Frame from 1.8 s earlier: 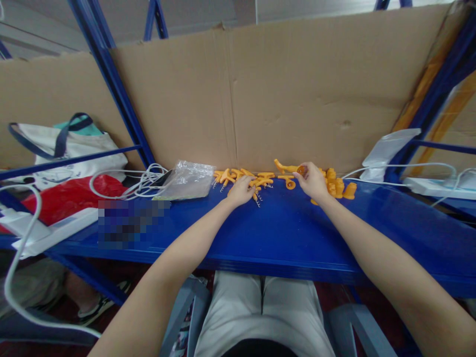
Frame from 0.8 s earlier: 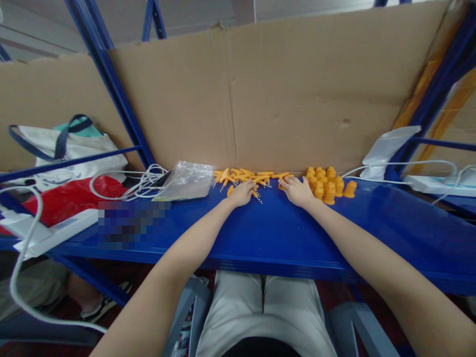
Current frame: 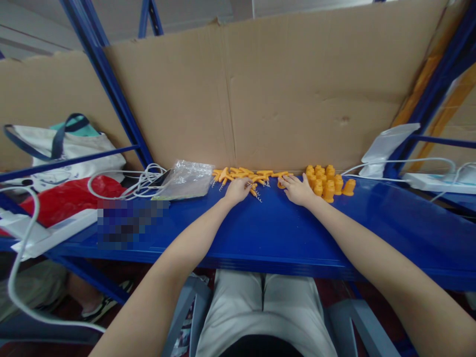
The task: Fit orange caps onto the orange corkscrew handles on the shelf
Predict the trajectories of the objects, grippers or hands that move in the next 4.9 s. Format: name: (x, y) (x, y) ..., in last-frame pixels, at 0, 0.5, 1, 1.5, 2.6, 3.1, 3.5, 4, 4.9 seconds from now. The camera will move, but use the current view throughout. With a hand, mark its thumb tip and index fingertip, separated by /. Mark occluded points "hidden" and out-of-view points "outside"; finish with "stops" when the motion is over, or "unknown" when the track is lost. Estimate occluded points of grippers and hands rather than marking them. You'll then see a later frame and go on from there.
orange plastic cap: hidden hidden hidden hidden hidden hidden (307, 183) (306, 188) (287, 193)
left hand: (249, 185)/(253, 183) (247, 187)/(254, 176) (236, 191)/(242, 189) (238, 179)/(243, 183) (255, 190)/(252, 193) (254, 187)/(252, 189) (259, 191)/(255, 193) stops
right hand: (285, 188)/(278, 178) (286, 189)/(278, 179) (285, 188)/(277, 179) (285, 189)/(277, 179) (285, 189)/(277, 179) (306, 171)/(304, 171) (312, 180)/(312, 176) (310, 179)/(304, 178) (287, 187)/(287, 181)

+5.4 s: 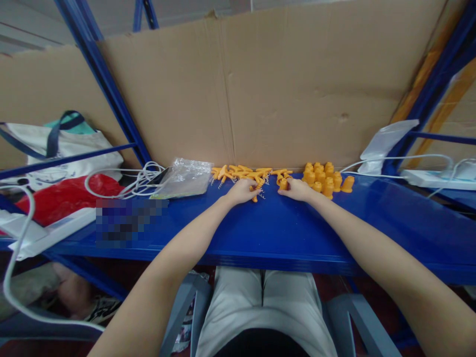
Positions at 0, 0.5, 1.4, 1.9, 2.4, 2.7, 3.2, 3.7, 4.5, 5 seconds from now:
left hand: (259, 190)/(255, 193) (252, 182)/(255, 181) (250, 185)/(253, 186) (255, 190)/(256, 182) (253, 187)/(256, 183) stops
right hand: (279, 190)/(284, 187) (284, 186)/(280, 181) (281, 188)/(276, 183) (275, 188)/(269, 183) (278, 189)/(276, 178) (278, 186)/(278, 179) (277, 182)/(280, 178) (278, 175)/(281, 179) (277, 175)/(278, 186) (277, 172)/(279, 187)

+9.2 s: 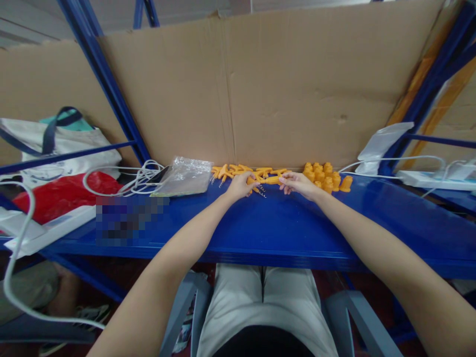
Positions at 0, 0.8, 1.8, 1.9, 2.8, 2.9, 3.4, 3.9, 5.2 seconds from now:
left hand: (260, 184)/(255, 181) (261, 184)/(260, 185) (265, 183)/(263, 182) (266, 184)/(263, 183) (267, 184)/(264, 183) (266, 184)/(263, 182) (268, 185)/(264, 186) stops
right hand: (275, 179)/(278, 180) (276, 171)/(282, 178) (286, 171)/(283, 182) (285, 171)/(284, 181) (284, 170)/(284, 181) stops

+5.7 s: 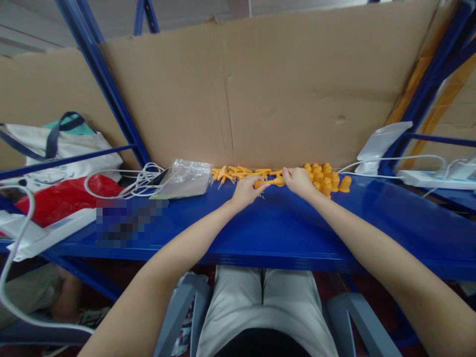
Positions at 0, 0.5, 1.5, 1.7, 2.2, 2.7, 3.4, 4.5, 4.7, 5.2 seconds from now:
orange T-handle corkscrew: (260, 183) (260, 184) (254, 182) (254, 181) (276, 161) (271, 172) (267, 172) (273, 173) stops
orange plastic cap: (278, 181) (278, 183) (272, 181) (273, 181) (293, 166) (283, 175) (280, 176) (276, 182) stops
left hand: (268, 184)/(264, 183) (267, 186)/(263, 181) (258, 184)/(256, 180) (258, 184)/(256, 178) (253, 187)/(257, 183) (251, 192)/(258, 192) (248, 191)/(255, 188) stops
right hand: (284, 169)/(282, 182) (282, 176)/(282, 187) (273, 185)/(271, 179) (273, 185)/(271, 181) (288, 171)/(290, 162) (287, 177)/(280, 172) (284, 180)/(283, 176) (284, 181)/(283, 178) (279, 186)/(276, 185) (279, 187)/(273, 184)

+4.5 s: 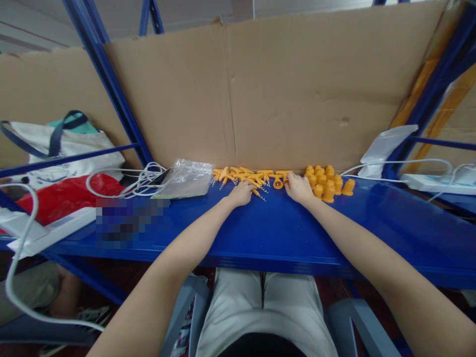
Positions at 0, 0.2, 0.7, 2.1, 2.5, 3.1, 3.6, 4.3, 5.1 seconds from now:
orange T-handle corkscrew: hidden hidden hidden (233, 172) (239, 175) (248, 179) (252, 179) (252, 174) (250, 178)
orange plastic cap: hidden hidden hidden (306, 183) (304, 181) (300, 188) (299, 188) (301, 183) (292, 189)
left hand: (250, 191)/(258, 189) (250, 190)/(258, 189) (248, 190)/(256, 191) (240, 172)/(240, 175) unknown
right hand: (286, 182)/(285, 180) (281, 187)/(278, 187) (281, 189)/(275, 186) (299, 182)/(303, 175) (297, 190)/(298, 188) (294, 196)/(300, 197) (291, 198)/(299, 197) (296, 191)/(298, 188) (291, 193)/(293, 190)

